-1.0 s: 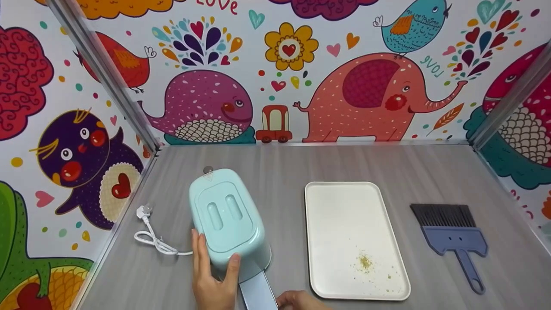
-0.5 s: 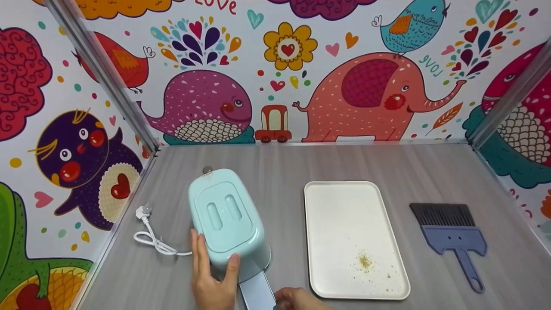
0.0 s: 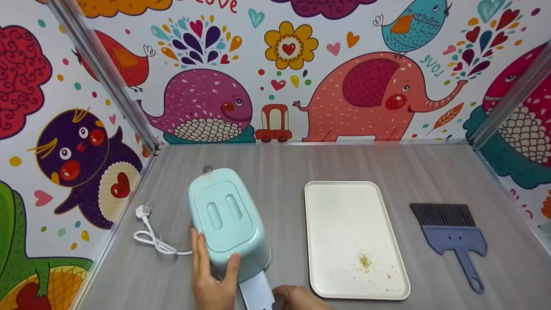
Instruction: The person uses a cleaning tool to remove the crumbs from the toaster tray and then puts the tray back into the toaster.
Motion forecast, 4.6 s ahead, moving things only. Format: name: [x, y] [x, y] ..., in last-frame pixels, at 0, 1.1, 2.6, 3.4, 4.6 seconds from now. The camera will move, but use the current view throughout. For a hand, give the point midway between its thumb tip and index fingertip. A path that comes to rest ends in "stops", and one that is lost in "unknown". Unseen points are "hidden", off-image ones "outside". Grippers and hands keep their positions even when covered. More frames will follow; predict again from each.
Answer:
toaster crumb tray: hidden [256, 289] [253, 287] [253, 283] [251, 279]

